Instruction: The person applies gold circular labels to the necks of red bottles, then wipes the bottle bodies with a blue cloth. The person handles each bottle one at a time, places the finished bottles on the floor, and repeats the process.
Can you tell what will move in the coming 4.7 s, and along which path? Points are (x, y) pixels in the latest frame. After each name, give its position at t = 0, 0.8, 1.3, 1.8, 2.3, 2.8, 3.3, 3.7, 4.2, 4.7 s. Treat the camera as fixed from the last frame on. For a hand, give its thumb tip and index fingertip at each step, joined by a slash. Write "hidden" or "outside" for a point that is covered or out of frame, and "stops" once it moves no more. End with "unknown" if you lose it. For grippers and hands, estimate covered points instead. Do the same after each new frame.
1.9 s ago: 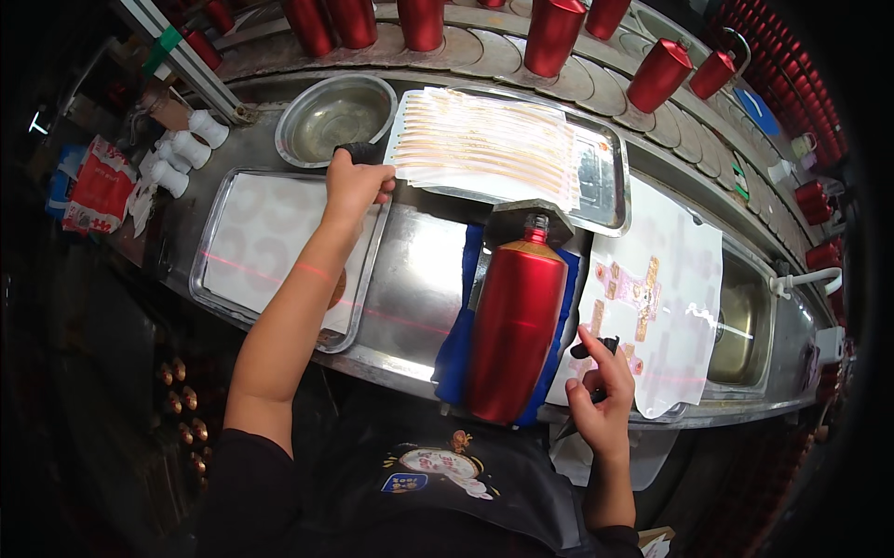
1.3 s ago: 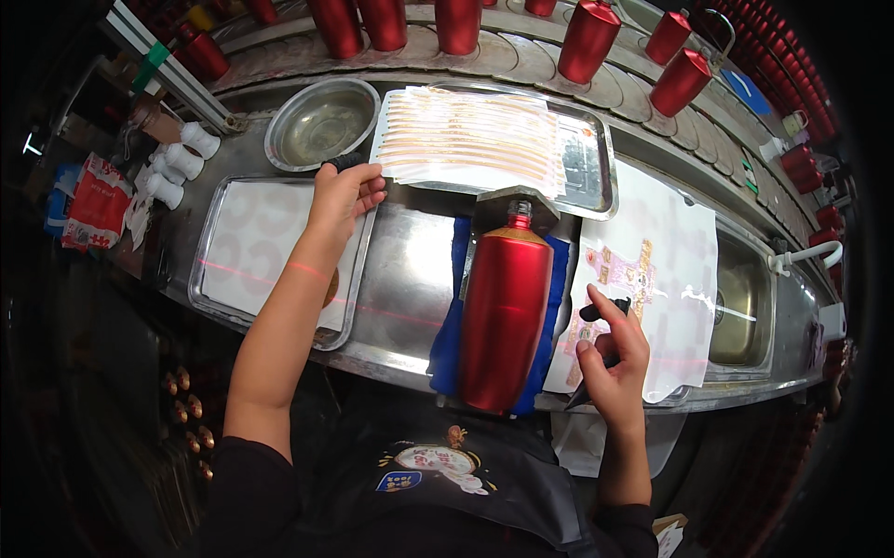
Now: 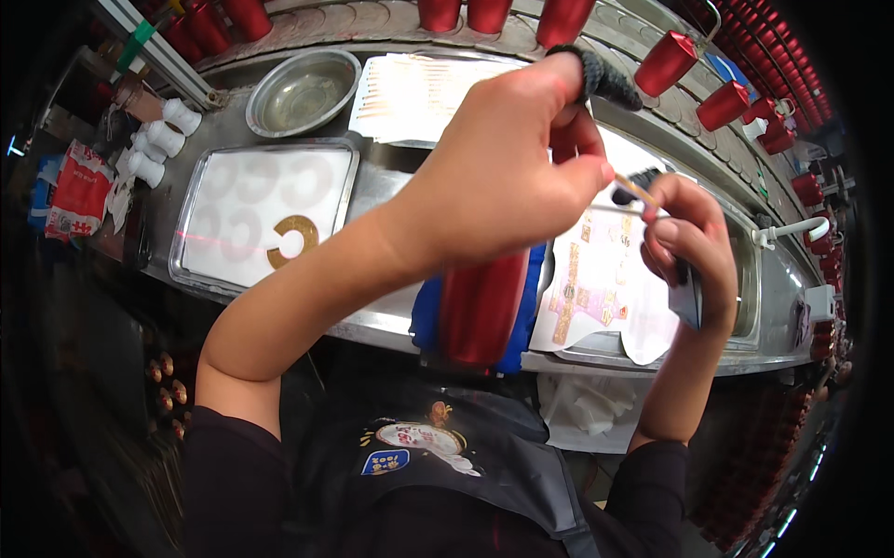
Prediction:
red bottle: (483, 307) (483, 307) (490, 274) (493, 270) (492, 269) (493, 267) (493, 267) (495, 266) (502, 259) (502, 259)
thin gold strip decal: (633, 188) (485, 351) (501, 351) (492, 348) (508, 353) (494, 349) (500, 351) (499, 351) (491, 349) (498, 348)
dark blue squeegee: (684, 299) (539, 416) stops
left hand: (601, 167)/(587, 134) (446, 343)/(438, 317) (477, 341)/(456, 266) (453, 330)/(446, 263) (489, 346)/(457, 261) (456, 331)/(445, 260) (474, 342)/(453, 264) (473, 341)/(455, 263) (439, 363)/(450, 342) (430, 358)/(461, 344)
right hand: (648, 213)/(635, 206) (520, 359)/(529, 364) (529, 356)/(536, 363) (528, 354)/(535, 361) (533, 358)/(541, 365) (529, 356)/(537, 366) (530, 358)/(539, 366) (529, 357)/(539, 365) stops

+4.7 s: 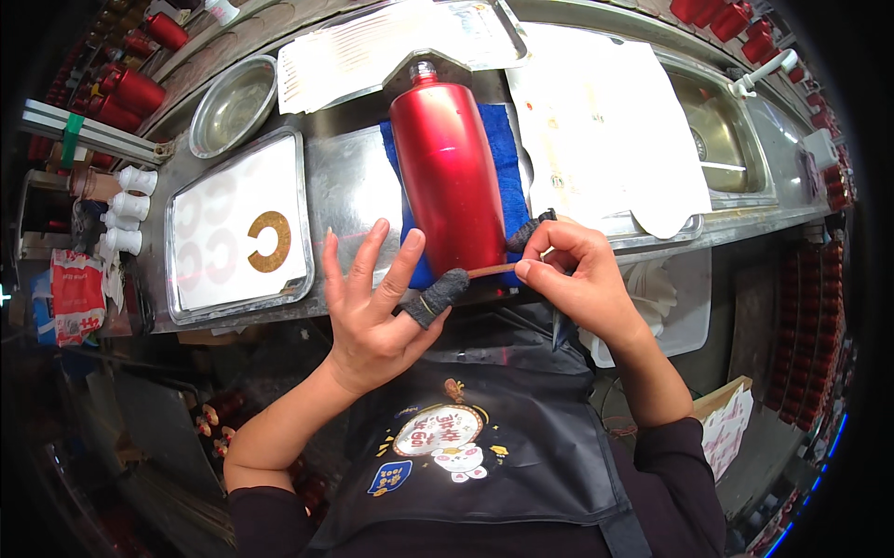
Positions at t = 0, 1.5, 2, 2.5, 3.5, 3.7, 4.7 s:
left hand: (426, 306)/(448, 279) (475, 283)/(492, 262) (442, 310)/(434, 278) (477, 279)/(490, 245) (469, 292)/(483, 276) (468, 274)/(477, 253) (471, 280)/(453, 227)

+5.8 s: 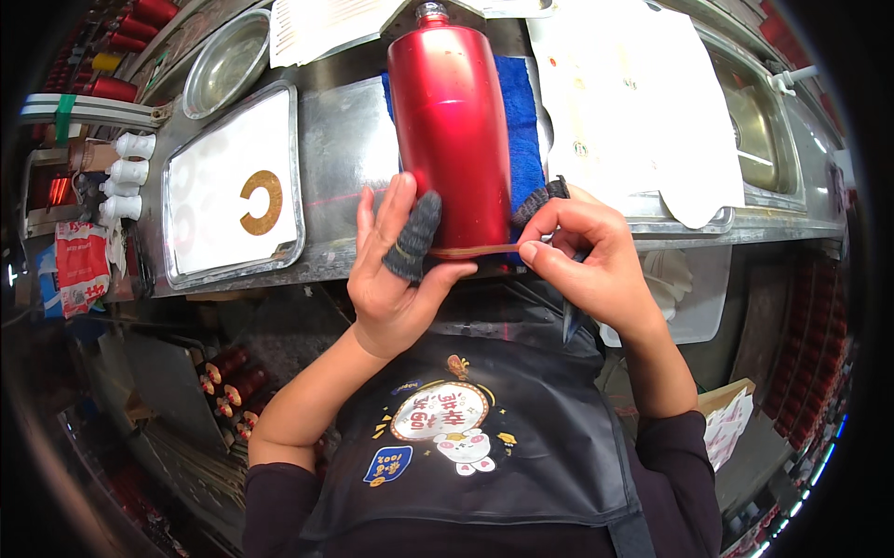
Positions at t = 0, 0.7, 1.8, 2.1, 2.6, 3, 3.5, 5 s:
red bottle: (451, 131) (452, 121) (452, 121) (443, 134) (444, 131) (443, 131) (436, 132) (445, 103)
dark blue squeegee: (573, 321) (573, 309) (571, 305) (558, 320) (502, 329) (509, 331) (507, 327) (529, 242)
left hand: (462, 267)/(437, 208) (480, 257)/(495, 220) (482, 256)/(494, 221) (453, 265)/(419, 194) (441, 253)/(423, 204) (443, 254)/(429, 211) (442, 260)/(407, 192) (491, 244)/(517, 171)
right hand: (526, 253)/(535, 254) (530, 245)/(539, 247) (525, 243)/(534, 244) (519, 246)/(527, 242) (462, 247)/(515, 197) (482, 245)/(510, 200) (481, 250)/(505, 205) (529, 272)/(523, 245)

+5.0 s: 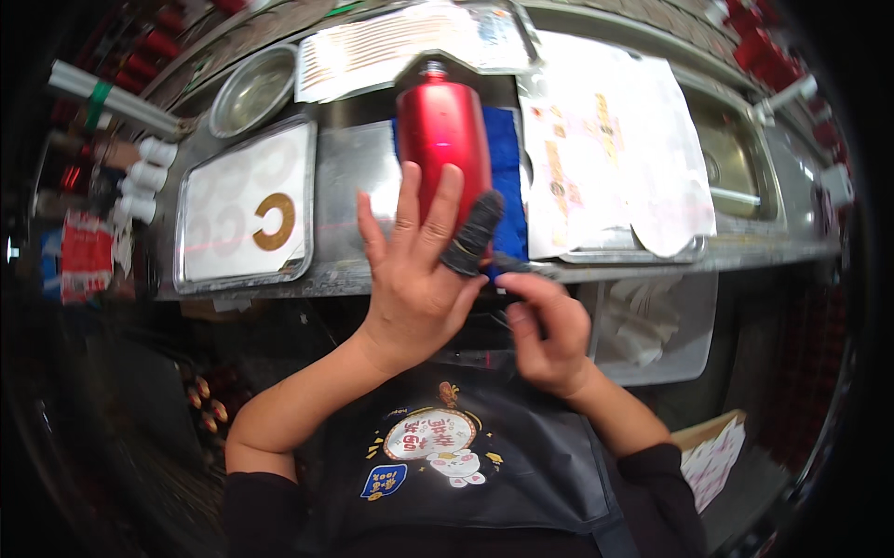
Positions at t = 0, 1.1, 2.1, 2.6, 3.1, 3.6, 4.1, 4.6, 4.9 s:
red bottle: (444, 146) (444, 173) (441, 194) (443, 197) (461, 188) (462, 181) (455, 170) stops
gold-lettered body label decal: (603, 135) (603, 135) (609, 121) (644, 112) (673, 120) (573, 36) (382, 111) (406, 149) (406, 140)
dark blue squeegee: (511, 268) (495, 278) (666, 188) (677, 180) (708, 169) (672, 127) (538, 279) (538, 303) (546, 301)
left hand: (478, 270)/(500, 203) (453, 276)/(448, 215) (456, 288)/(429, 209) (452, 289)/(432, 218) (474, 289)/(459, 228) (456, 279)/(415, 192) (406, 194)/(389, 175) (396, 229)/(379, 193) (395, 222)/(380, 186)
right hand: (511, 295)/(505, 269) (504, 324)/(483, 293) (632, 147)/(632, 116) (661, 135)/(672, 119) (704, 129)/(707, 135) (625, 39)/(614, 43) (520, 187)/(525, 184) (509, 229)/(516, 228) (515, 225)/(517, 223)

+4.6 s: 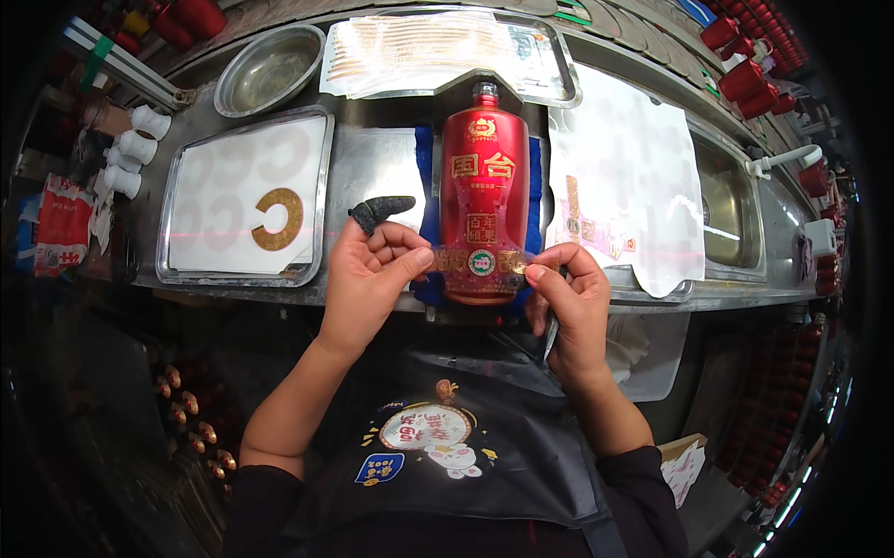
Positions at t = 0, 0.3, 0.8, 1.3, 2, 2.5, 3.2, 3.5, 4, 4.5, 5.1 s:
dark blue squeegee: (548, 336) (553, 334) hidden hidden hidden hidden hidden hidden (549, 297) (559, 303) (565, 264)
left hand: (423, 251)/(406, 210) (421, 242)/(407, 202) (472, 267)/(468, 170) (462, 270)/(446, 175) (476, 284)/(484, 197) (474, 282)/(477, 189) (475, 284)/(470, 185) unknown
right hand: (531, 266)/(536, 265) (534, 261)/(535, 258) (497, 263)/(502, 181) (511, 259)/(517, 183) (508, 269)/(502, 194) (510, 259)/(509, 172) (484, 257)/(490, 157) (485, 248)/(489, 152) (491, 244)/(494, 156) (500, 253)/(506, 161) (500, 273)/(506, 176)

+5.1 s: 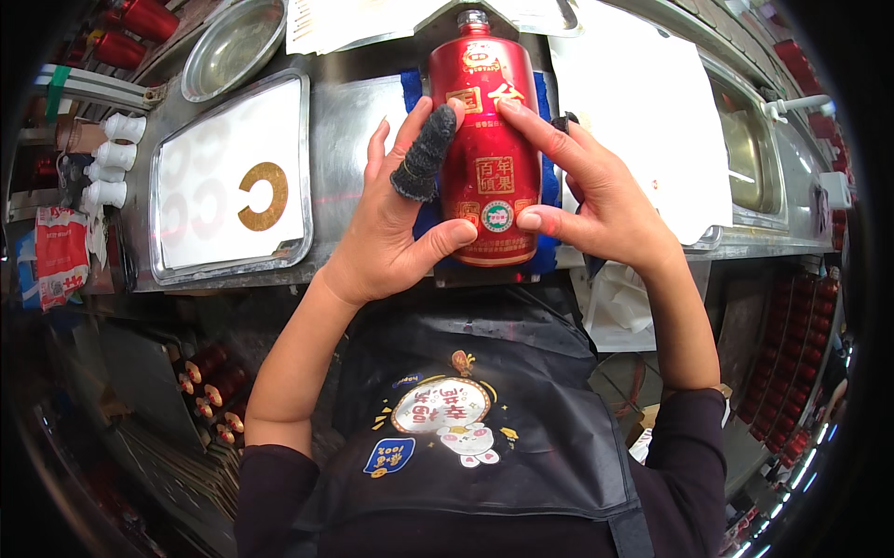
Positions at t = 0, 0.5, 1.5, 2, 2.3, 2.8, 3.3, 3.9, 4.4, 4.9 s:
red bottle: (485, 145) (489, 142) (488, 148) (483, 153) (479, 143) (470, 148) (459, 148) (485, 145) stops
gold-lettered body label decal: (492, 149) (491, 140) (492, 144) (498, 147) (494, 136) (494, 136) (494, 136) (494, 136) (508, 146) (511, 143)
dark blue squeegee: (596, 212) (596, 179) (579, 56) (523, 27) (497, 156) (512, 302) (547, 229) (509, 281) (569, 241) (586, 217)
left hand: (476, 236)/(457, 119) (486, 262)/(442, 126) (488, 262)/(422, 119) (465, 257)/(407, 122) (449, 284)/(401, 142) (485, 262)/(409, 128) (485, 262)/(425, 140) (509, 270)/(433, 132) (480, 225)/(428, 125) (511, 213)/(457, 130)
right hand: (522, 228)/(518, 115) (597, 201)/(612, 147) (553, 50)/(568, 25) (510, 94)/(499, 75) (521, 254)/(516, 239) (518, 297)/(526, 282) (561, 216)/(575, 209) (498, 285)/(512, 255) (544, 242)/(570, 227) (573, 217)/(590, 213)

